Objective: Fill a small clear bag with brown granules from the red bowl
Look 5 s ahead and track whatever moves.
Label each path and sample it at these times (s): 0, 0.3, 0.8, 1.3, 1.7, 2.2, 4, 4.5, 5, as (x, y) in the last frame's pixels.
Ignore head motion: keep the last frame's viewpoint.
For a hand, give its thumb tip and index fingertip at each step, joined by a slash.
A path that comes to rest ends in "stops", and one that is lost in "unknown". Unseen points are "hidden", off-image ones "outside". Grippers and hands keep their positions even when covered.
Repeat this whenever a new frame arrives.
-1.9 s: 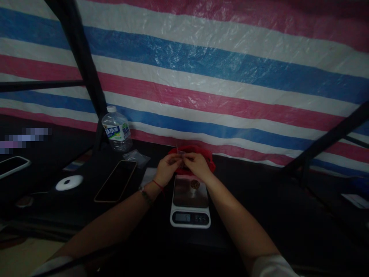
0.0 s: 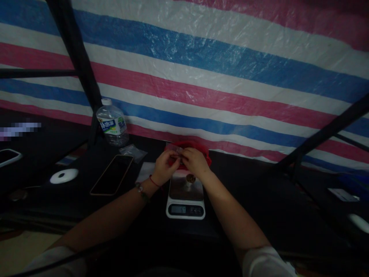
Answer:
small clear zip bag: (175, 152) (179, 159) (178, 165) (181, 169) (182, 168) (182, 168) (169, 158) (171, 161) hidden
small clear measuring cup: (190, 181) (190, 181) (191, 180) (194, 170) (193, 168) (190, 166) (185, 178) stops
left hand: (179, 160)/(178, 155) (182, 169)/(182, 149) (184, 174)/(185, 156) (185, 177)/(186, 163) (188, 177)/(188, 161) (189, 177)/(188, 162) (176, 160)/(174, 147) (175, 165)/(178, 159) (184, 182)/(184, 176)
right hand: (181, 157)/(176, 154) (180, 164)/(176, 157) (193, 189)/(190, 166) (192, 175)/(190, 164) (189, 172)/(192, 162) (189, 172)/(187, 158) (182, 161)/(177, 158) (183, 159)/(180, 160) (187, 156)/(182, 155)

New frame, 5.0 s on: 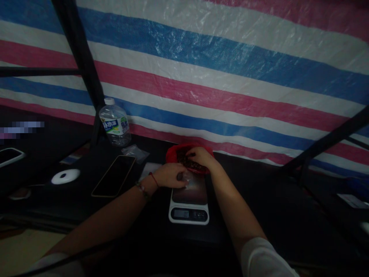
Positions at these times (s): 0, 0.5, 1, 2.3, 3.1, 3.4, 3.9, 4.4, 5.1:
small clear measuring cup: (187, 178) (181, 162) (181, 161) (178, 159) stops
left hand: (187, 185)/(187, 179) (186, 162)/(182, 162) (186, 163)/(182, 161) (182, 161)/(179, 159) (184, 163)/(180, 160) (184, 163)/(181, 158) (185, 164)/(181, 160) (185, 163)/(180, 161) (184, 162)/(181, 155)
right hand: (190, 158)/(185, 156) (184, 156)/(180, 155) (185, 158)/(180, 156) (183, 164)/(179, 160) (189, 163)/(186, 162) (191, 161)/(186, 161) (185, 153)/(180, 151) (183, 157)/(178, 154) (188, 153)/(182, 151)

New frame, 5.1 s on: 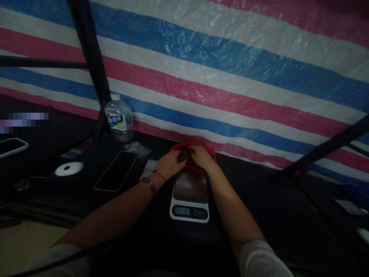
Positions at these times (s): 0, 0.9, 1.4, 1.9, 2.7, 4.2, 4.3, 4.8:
right hand: (190, 151)/(185, 150) (190, 162)/(187, 160) (193, 160)/(189, 160) (190, 152)/(186, 151) (189, 153)/(183, 154) (194, 153)/(191, 151) (191, 153)/(189, 151) (189, 153)/(184, 155)

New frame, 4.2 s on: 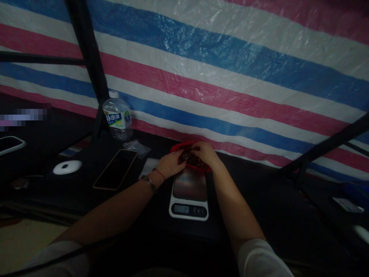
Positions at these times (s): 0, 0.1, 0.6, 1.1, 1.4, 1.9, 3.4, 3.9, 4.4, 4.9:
left hand: (186, 162)/(185, 151) (186, 162)/(186, 152) (186, 162)/(187, 152) (187, 162)/(187, 151) (186, 163)/(187, 151) (186, 163)/(187, 151) (187, 163)/(187, 155) (186, 163)/(187, 152) (188, 164)/(187, 155) (189, 168)/(189, 159)
right hand: (193, 151)/(190, 150) (191, 151)/(188, 150) (188, 152)/(183, 153) (189, 152)/(185, 153) (187, 152)/(184, 154) (189, 149)/(186, 150) (188, 154)/(186, 154) (193, 147)/(191, 147) (195, 150)/(192, 151) (194, 154)/(191, 156)

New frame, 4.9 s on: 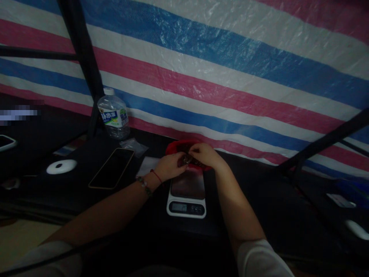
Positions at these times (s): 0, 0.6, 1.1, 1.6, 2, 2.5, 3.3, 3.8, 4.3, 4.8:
small clear measuring cup: (185, 160) (189, 180) (189, 180) (189, 180) (189, 180) (189, 180) (192, 156) (193, 155) (188, 177) (188, 177)
left hand: (187, 166)/(187, 157) (184, 164)/(185, 147) (178, 158)/(182, 144) (186, 165)/(184, 142) (184, 166)/(188, 146) (184, 161)/(182, 151) (188, 167)/(187, 154) (185, 161)/(184, 152) (174, 149)/(182, 149) (179, 153)/(182, 149)
right hand: (192, 153)/(189, 154) (192, 151)/(188, 154) (179, 161)/(176, 165) (185, 158)/(179, 157) (184, 163)/(182, 162) (195, 167)/(191, 152) (189, 161)/(188, 150) (192, 162)/(190, 145) (190, 166)/(189, 150) (184, 148)/(182, 146)

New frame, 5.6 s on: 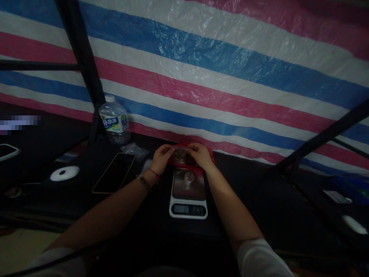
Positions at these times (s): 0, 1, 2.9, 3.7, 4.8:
small clear zip bag: (180, 155) (180, 158) (224, 171) (223, 173) (223, 175)
right hand: (186, 149)/(185, 150) (183, 153)/(182, 153) (233, 166)/(233, 168) stops

